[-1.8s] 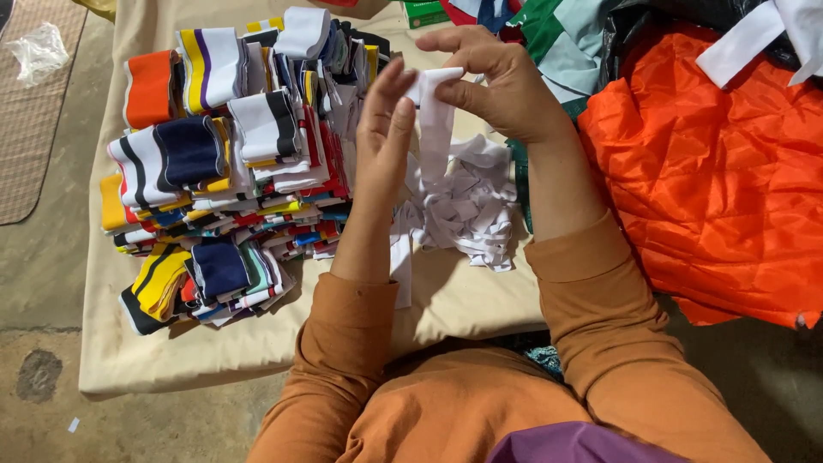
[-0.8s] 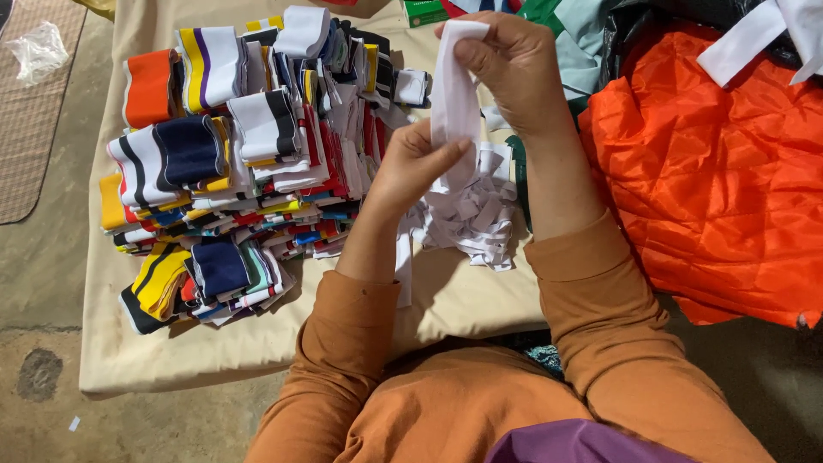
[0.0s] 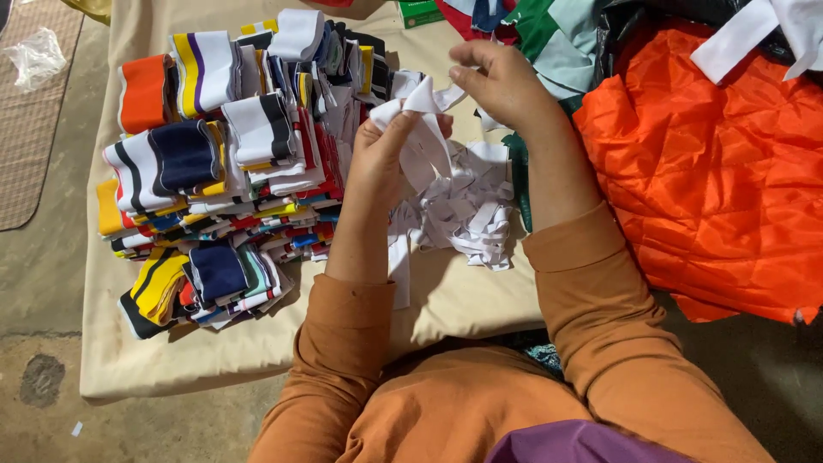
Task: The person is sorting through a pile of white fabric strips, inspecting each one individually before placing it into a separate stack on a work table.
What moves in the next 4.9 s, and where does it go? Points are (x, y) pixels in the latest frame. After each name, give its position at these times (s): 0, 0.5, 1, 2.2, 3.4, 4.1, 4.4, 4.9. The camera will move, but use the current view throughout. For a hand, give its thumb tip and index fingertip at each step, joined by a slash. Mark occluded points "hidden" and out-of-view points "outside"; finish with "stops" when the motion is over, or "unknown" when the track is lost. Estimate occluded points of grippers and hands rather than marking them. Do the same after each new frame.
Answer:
white fabric strip: (418, 129) (410, 132) (457, 103) (406, 125) (489, 56) (416, 121) (439, 101) (429, 128)
left hand: (413, 112)/(426, 94) (392, 103)/(401, 96) (421, 116)/(454, 123) (344, 102)/(389, 65) (404, 106)/(450, 129) (423, 129)/(434, 89) (449, 157)/(456, 150) (398, 100)/(421, 90)
right hand: (452, 72)/(452, 52) (423, 127)/(436, 131) (495, 20)/(464, 29) (436, 140)/(432, 141) (511, 54)/(484, 45) (443, 74)/(433, 135) (450, 59)/(439, 51) (426, 114)/(416, 114)

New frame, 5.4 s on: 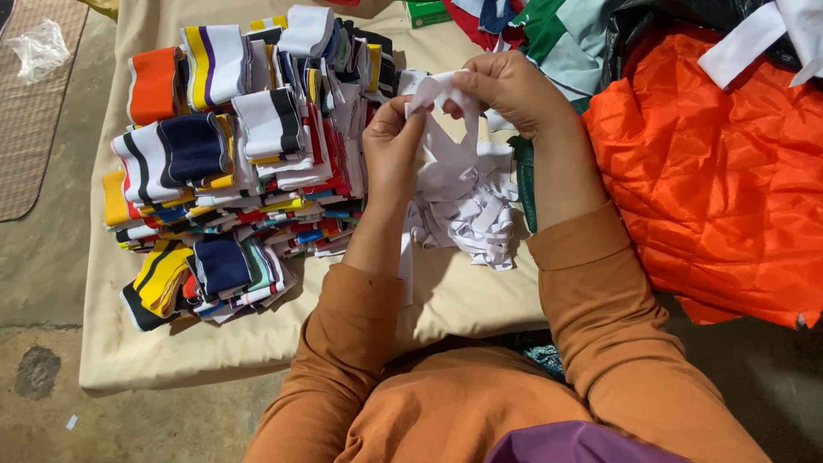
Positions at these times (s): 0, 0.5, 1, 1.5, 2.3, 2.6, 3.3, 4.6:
white fabric strip: (445, 116) (459, 111) (453, 102) (445, 146) (441, 113) (436, 108) (457, 104) (429, 142)
left hand: (423, 108)/(424, 105) (433, 125)/(436, 86) (438, 117)/(450, 114) (444, 118)/(475, 133) (436, 116)/(445, 119) (427, 109)/(443, 98) (448, 134)/(464, 141) (419, 105)/(433, 85)
right hand: (450, 77)/(454, 101) (446, 90)/(454, 111) (464, 91)/(440, 104) (496, 28)/(493, 27) (450, 70)/(457, 61) (431, 127)/(422, 115) (463, 67)/(439, 47) (427, 114)/(424, 118)

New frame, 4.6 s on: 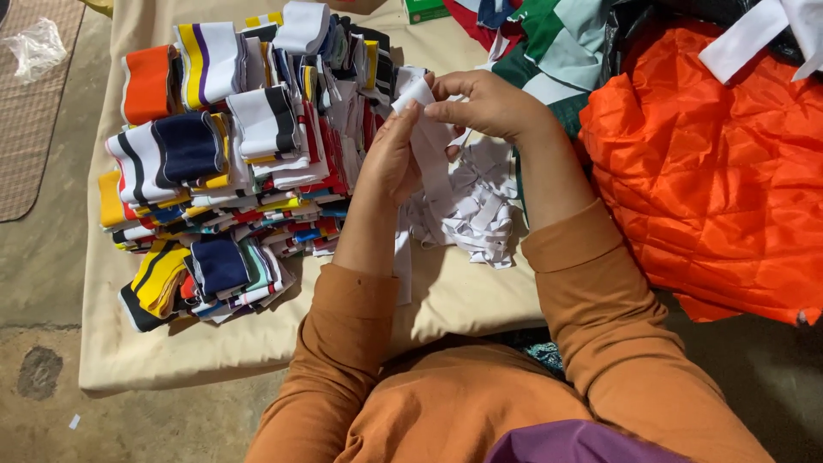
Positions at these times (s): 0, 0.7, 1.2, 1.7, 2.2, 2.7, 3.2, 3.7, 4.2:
white fabric strip: (427, 139) (447, 129) (454, 118) (438, 110) (434, 118) (435, 127) (435, 128) (476, 91) (494, 94)
left hand: (416, 102)/(432, 81) (434, 118)/(439, 122) (444, 125)/(454, 125) (433, 114)/(450, 112) (422, 110)/(441, 98) (431, 111)/(441, 108) (427, 115)/(443, 108) (455, 152)/(467, 173) (442, 181)/(420, 183)
right hand: (425, 111)/(422, 114) (466, 70)/(491, 94) (466, 65)/(479, 90) (429, 93)/(428, 95) (428, 103)/(442, 116) (436, 122)/(452, 131) (439, 61)/(439, 116) (493, 29)/(468, 28) (543, 1)/outside

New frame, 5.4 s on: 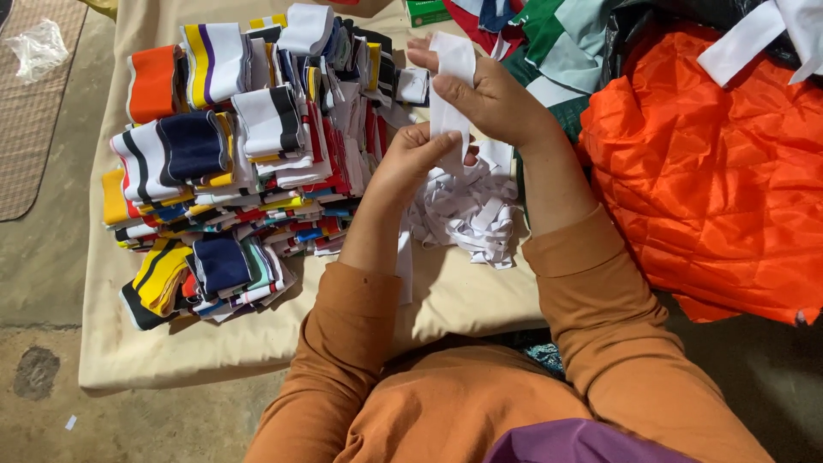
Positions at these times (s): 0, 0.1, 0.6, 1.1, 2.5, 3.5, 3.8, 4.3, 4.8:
white fabric strip: (450, 103) (455, 103) (466, 110) (456, 115) (434, 121) (449, 116) (441, 120) (435, 139) (440, 122)
left hand: (459, 133)/(465, 147) (463, 140)/(470, 153) (473, 145)/(487, 135) (477, 142)/(504, 141) (435, 122)/(463, 108) (447, 128)/(448, 137) (435, 114)/(454, 121) (400, 96)/(429, 99) (439, 108)/(430, 73)
right hand: (435, 81)/(411, 54) (445, 70)/(422, 40) (471, 56)/(426, 58) (449, 63)/(416, 57) (443, 61)/(433, 89) (458, 44)/(467, 48) (441, 70)/(450, 63) (433, 118)/(431, 113) (429, 100)/(421, 99)

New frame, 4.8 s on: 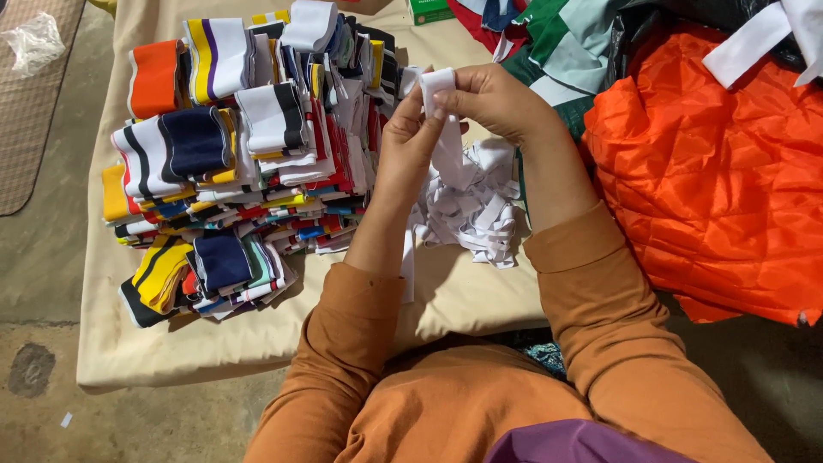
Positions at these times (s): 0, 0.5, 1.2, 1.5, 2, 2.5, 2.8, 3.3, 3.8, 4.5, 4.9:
white fabric strip: (444, 122) (455, 94) (431, 138) (431, 140) (438, 123) (451, 105) (436, 121) (421, 129) (436, 120) (443, 107) (429, 128)
left hand: (443, 108)/(435, 73) (460, 119)/(473, 139) (412, 105)/(438, 100) (407, 101)/(430, 99) (437, 110)/(420, 65) (459, 129)/(481, 118) (427, 105)/(458, 123) (392, 90)/(426, 85) (444, 120)/(414, 60) (433, 105)/(463, 118) (394, 95)/(426, 92)
right hand: (434, 99)/(425, 99) (458, 48)/(447, 36) (441, 119)/(411, 101) (446, 111)/(408, 103) (430, 104)/(428, 113) (456, 48)/(455, 65) (438, 81)/(429, 59) (437, 119)/(412, 105) (443, 102)/(427, 109) (437, 71)/(438, 74) (446, 119)/(411, 104)

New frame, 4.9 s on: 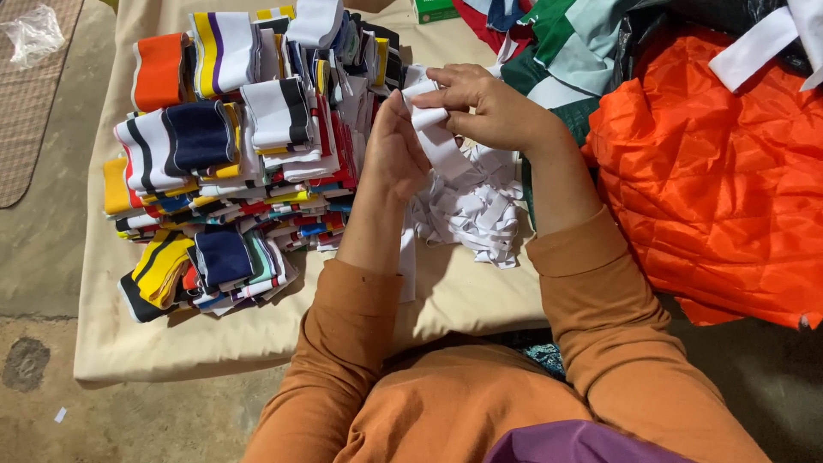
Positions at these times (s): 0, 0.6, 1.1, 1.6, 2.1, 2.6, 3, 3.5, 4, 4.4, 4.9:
white fabric strip: (433, 126) (446, 117) (449, 92) (429, 113) (430, 100) (468, 76) (441, 83) (417, 72) (416, 79) stops
left hand: (399, 92)/(431, 90) (452, 120)/(433, 72) (441, 111)/(469, 120) (413, 91)/(435, 86) (445, 107)/(441, 87) (488, 181)/(486, 145) (489, 182)/(488, 147) (483, 181)/(488, 151) (484, 184)/(490, 159) (466, 197)/(486, 151) (437, 145)/(449, 121)
right hand: (450, 117)/(416, 102) (443, 103)/(437, 104) (448, 68)/(447, 65) (460, 112)/(424, 104) (438, 100)/(432, 113) (472, 64)/(468, 75) (447, 75)/(446, 79) (425, 66)/(424, 75) (424, 72)/(431, 60) (424, 72)/(428, 47) (482, 73)/(472, 78)

